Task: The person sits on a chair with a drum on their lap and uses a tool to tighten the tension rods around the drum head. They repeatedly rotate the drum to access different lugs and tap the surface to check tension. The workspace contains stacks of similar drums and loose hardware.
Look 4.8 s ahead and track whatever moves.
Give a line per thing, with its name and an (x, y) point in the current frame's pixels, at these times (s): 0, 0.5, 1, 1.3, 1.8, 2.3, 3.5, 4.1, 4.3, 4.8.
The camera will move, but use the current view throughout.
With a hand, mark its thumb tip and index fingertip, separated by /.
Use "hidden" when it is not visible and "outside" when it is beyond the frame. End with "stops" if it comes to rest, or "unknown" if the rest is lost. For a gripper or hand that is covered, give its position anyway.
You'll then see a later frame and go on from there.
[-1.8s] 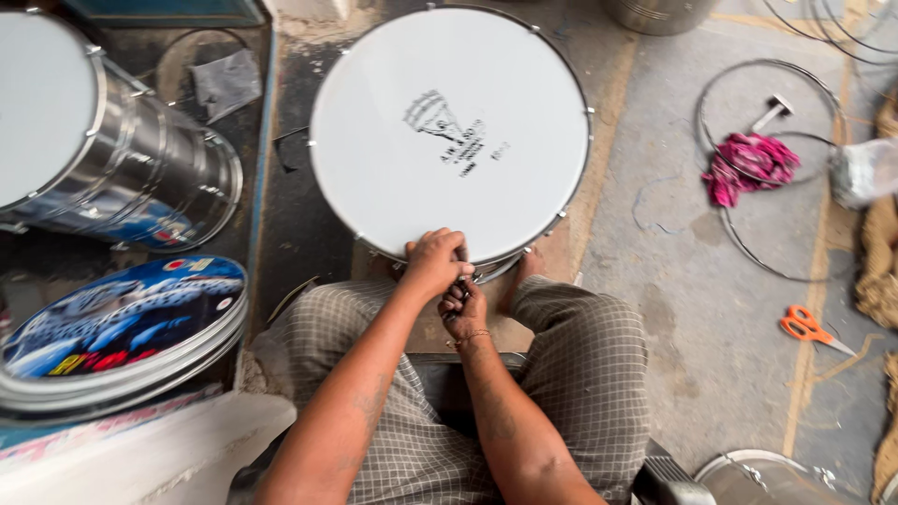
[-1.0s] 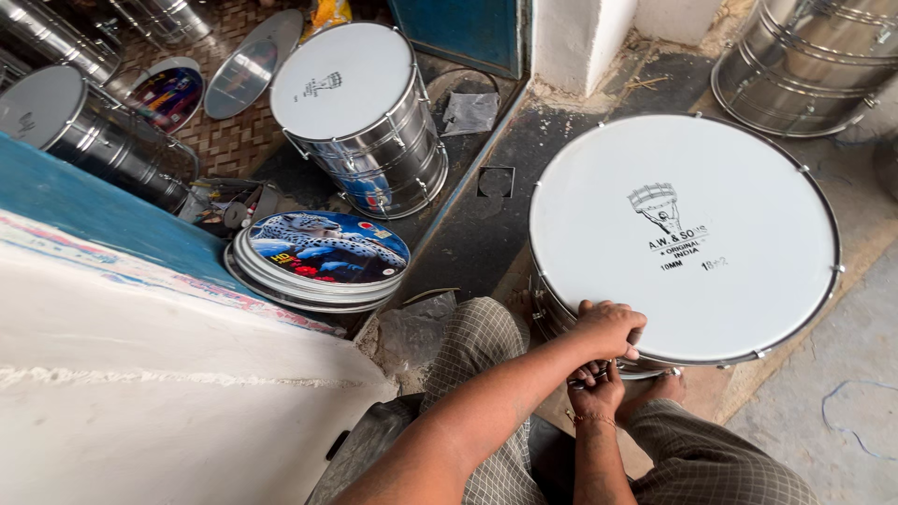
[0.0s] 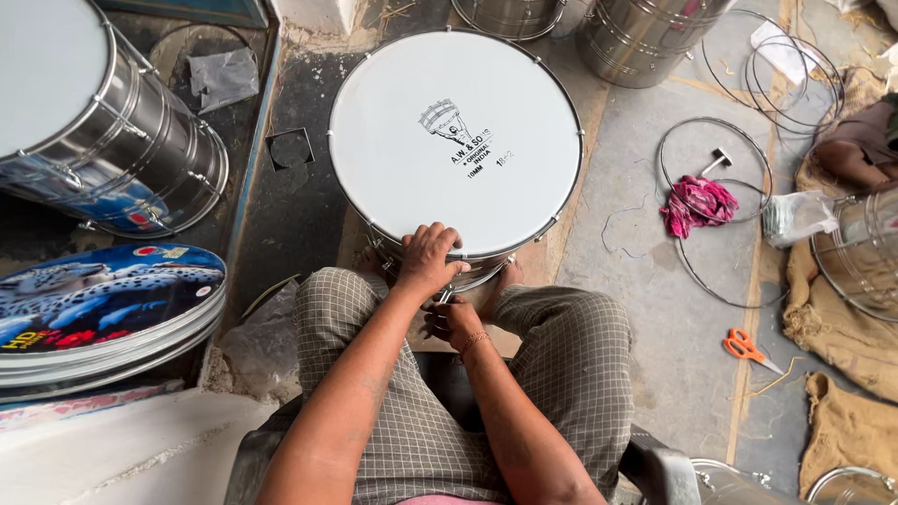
large steel drum with white head: (455, 149) (466, 154) (481, 157) (479, 156) (481, 157) (459, 151) (456, 146) stops
small metal wrench: (443, 299) (466, 299) (488, 300) (485, 298) (480, 299) hidden (461, 308) (485, 285) (476, 289) (476, 293)
left hand: (469, 272)/(456, 246) (478, 279)/(460, 247) (489, 273)/(473, 250) (488, 272)/(473, 248) (486, 277)/(471, 252) (477, 276)/(459, 248) stops
right hand: (438, 306)/(436, 301) (474, 278)/(466, 296) (484, 300)/(497, 274) (478, 299)/(488, 276) (471, 302)/(474, 298) (452, 317)/(459, 315) (449, 320)/(455, 318) (475, 294)/(474, 296) (481, 301)/(491, 296) (429, 290)/(431, 281)

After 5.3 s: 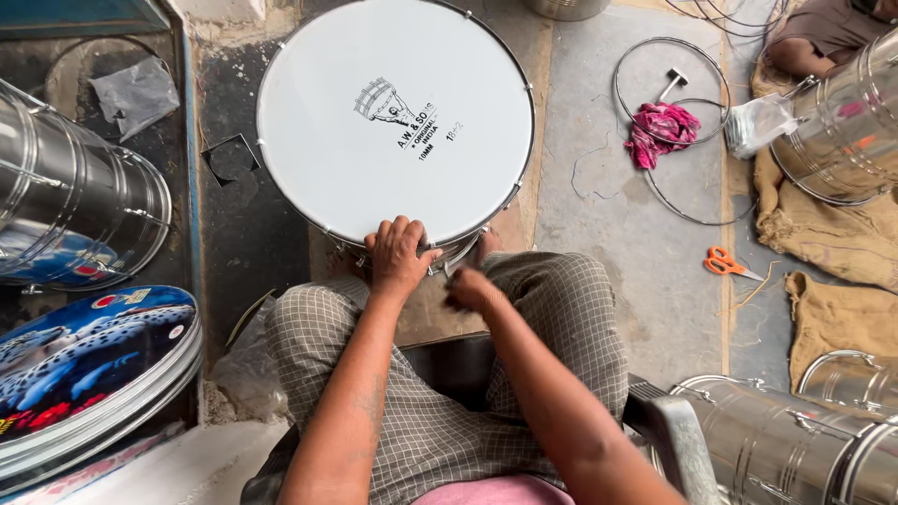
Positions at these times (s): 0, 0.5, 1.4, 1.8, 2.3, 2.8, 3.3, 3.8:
right hand: (445, 288)/(447, 293) (401, 265)/(400, 262) (399, 265)/(399, 255) (447, 271)/(451, 281) (413, 281)/(407, 281) (440, 282)/(437, 287) (432, 295)/(431, 297) (407, 269)/(402, 266)

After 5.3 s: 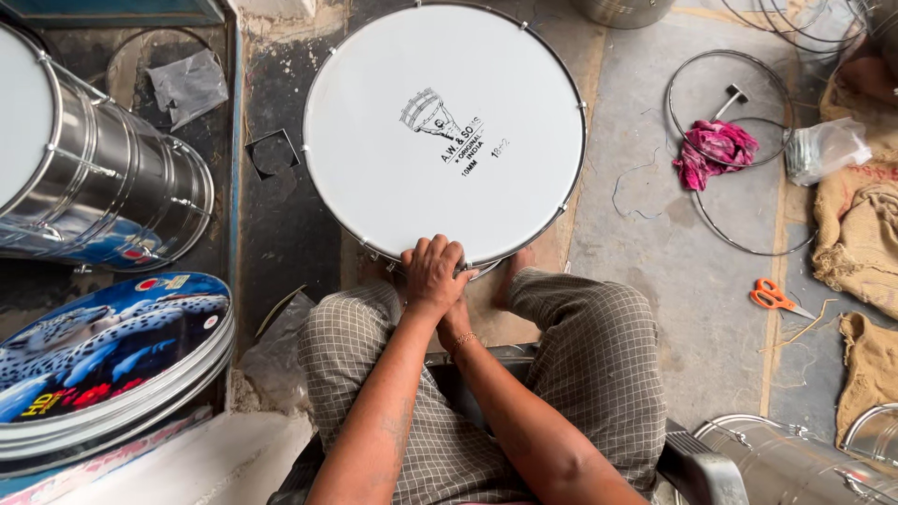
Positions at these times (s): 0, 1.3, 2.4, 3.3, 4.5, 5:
large steel drum with white head: (443, 139) (494, 151) (462, 154) (460, 153) (489, 165) (493, 157)
small metal wrench: hidden (553, 257) (503, 292) hidden hidden hidden
left hand: (475, 275)/(457, 258) (387, 200)/(369, 209) (485, 274)/(461, 238) (484, 285)/(468, 268) (503, 288)/(485, 269) (506, 283)/(489, 266)
right hand: (429, 287)/(432, 275) (527, 252)/(540, 255) (505, 308)/(498, 303) (439, 295)/(442, 286) (447, 297)/(436, 285) (446, 302)/(447, 287)

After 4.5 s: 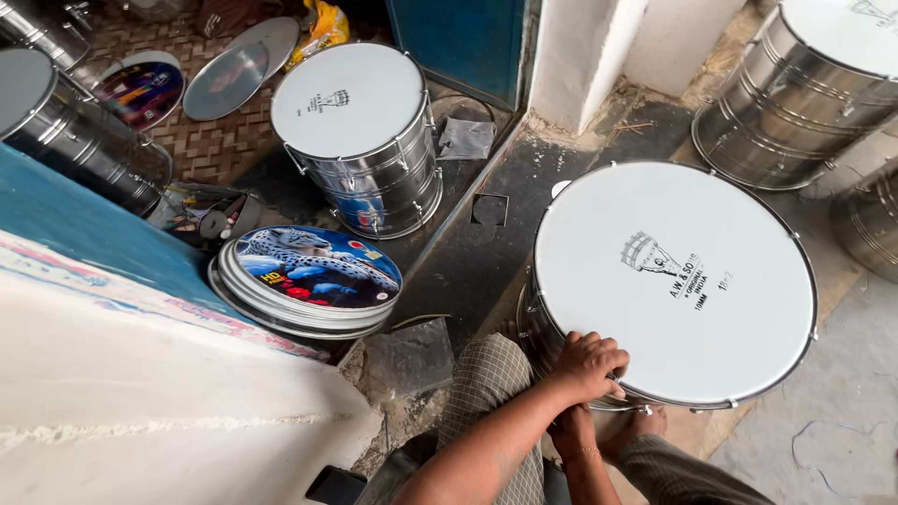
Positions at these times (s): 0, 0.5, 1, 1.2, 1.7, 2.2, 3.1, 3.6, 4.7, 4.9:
large steel drum with white head: (672, 286) (680, 282) (677, 286) (678, 283) (651, 274) (646, 265) (677, 281) (661, 270) (652, 259) (658, 257)
small metal wrench: hidden hidden hidden (614, 402) hidden hidden (613, 404) hidden hidden (576, 408)
left hand: (622, 398)/(615, 370) (628, 396)/(621, 370) (627, 398)/(621, 372) (627, 397)/(621, 371) (615, 393)/(606, 362) (605, 386)/(598, 359) (624, 388)/(617, 360) (616, 384)/(608, 354) stops
right hand: (560, 374)/(554, 359) (556, 379)/(563, 367) (579, 398)/(577, 400) (606, 397)/(602, 402) (575, 419)/(569, 415) (555, 376)/(552, 368) (599, 410)/(611, 404) (592, 404)/(593, 401) (629, 407)/(634, 393) (566, 411)/(563, 417)

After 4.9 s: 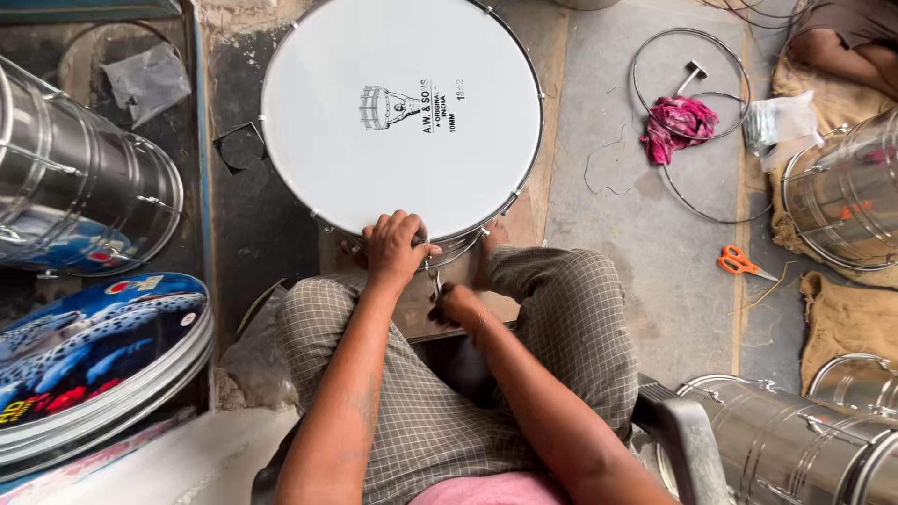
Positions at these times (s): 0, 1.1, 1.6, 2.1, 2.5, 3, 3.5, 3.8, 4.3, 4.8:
small metal wrench: (438, 289) (433, 285) (430, 280) (425, 274) (425, 268) (465, 248) (418, 267) (426, 255) (436, 286) (426, 271)
left hand: (440, 251)/(418, 235) (440, 251)/(418, 236) (441, 249)/(418, 234) (377, 215)/(353, 208) (359, 230)/(350, 216) (361, 229)/(354, 219) (360, 228)/(355, 216) (358, 230)/(354, 217) (439, 255)/(422, 232) (438, 254)/(419, 239)
right hand: (432, 297)/(433, 303) (429, 292)/(428, 298) (405, 268)/(408, 263) (422, 285)/(418, 290) (421, 278)/(422, 287) (461, 251)/(455, 260) (416, 265)/(415, 273) (425, 262)/(429, 272) (431, 291)/(428, 290) (410, 266)/(415, 262)

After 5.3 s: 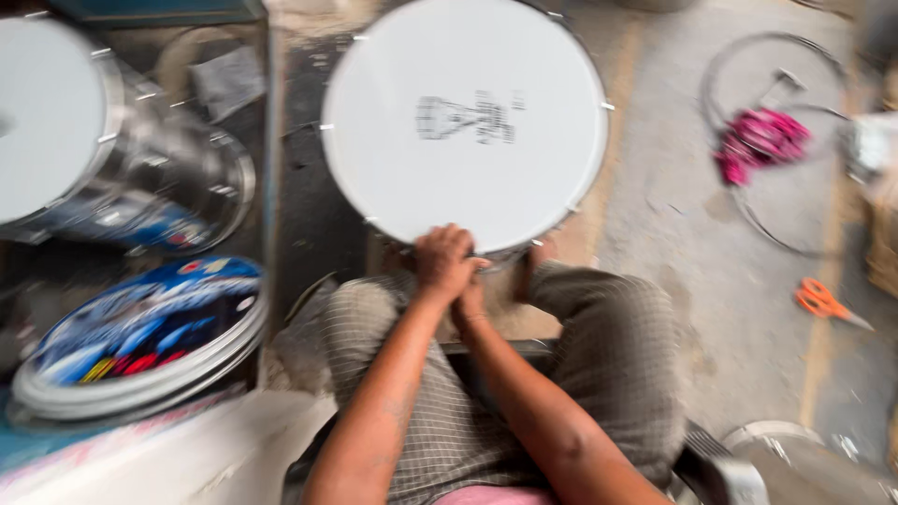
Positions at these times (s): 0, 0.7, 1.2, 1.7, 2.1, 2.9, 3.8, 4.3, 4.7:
large steel drum with white head: (464, 126) (489, 125) (471, 142) (475, 138) (502, 135) (521, 129) (485, 146) (472, 156) (473, 142)
small metal wrench: (501, 270) (532, 263) (529, 266) (526, 268) (524, 270) (591, 223) (580, 246) (494, 309) (475, 319)
left hand: (489, 265)/(468, 248) (511, 253)/(492, 232) (504, 273)/(481, 255) (503, 272)/(481, 249) (520, 262)/(499, 240) (424, 193)/(407, 200) (447, 243)/(420, 238) (466, 267)/(442, 217) (442, 269)/(432, 235)
right hand: (452, 269)/(453, 264) (522, 267)/(522, 269) (495, 312)/(495, 309) (467, 277)/(461, 264) (511, 270)/(511, 269) (572, 223)/(582, 235) (592, 228)/(581, 228) (491, 311)/(485, 311) (473, 319)/(471, 318)

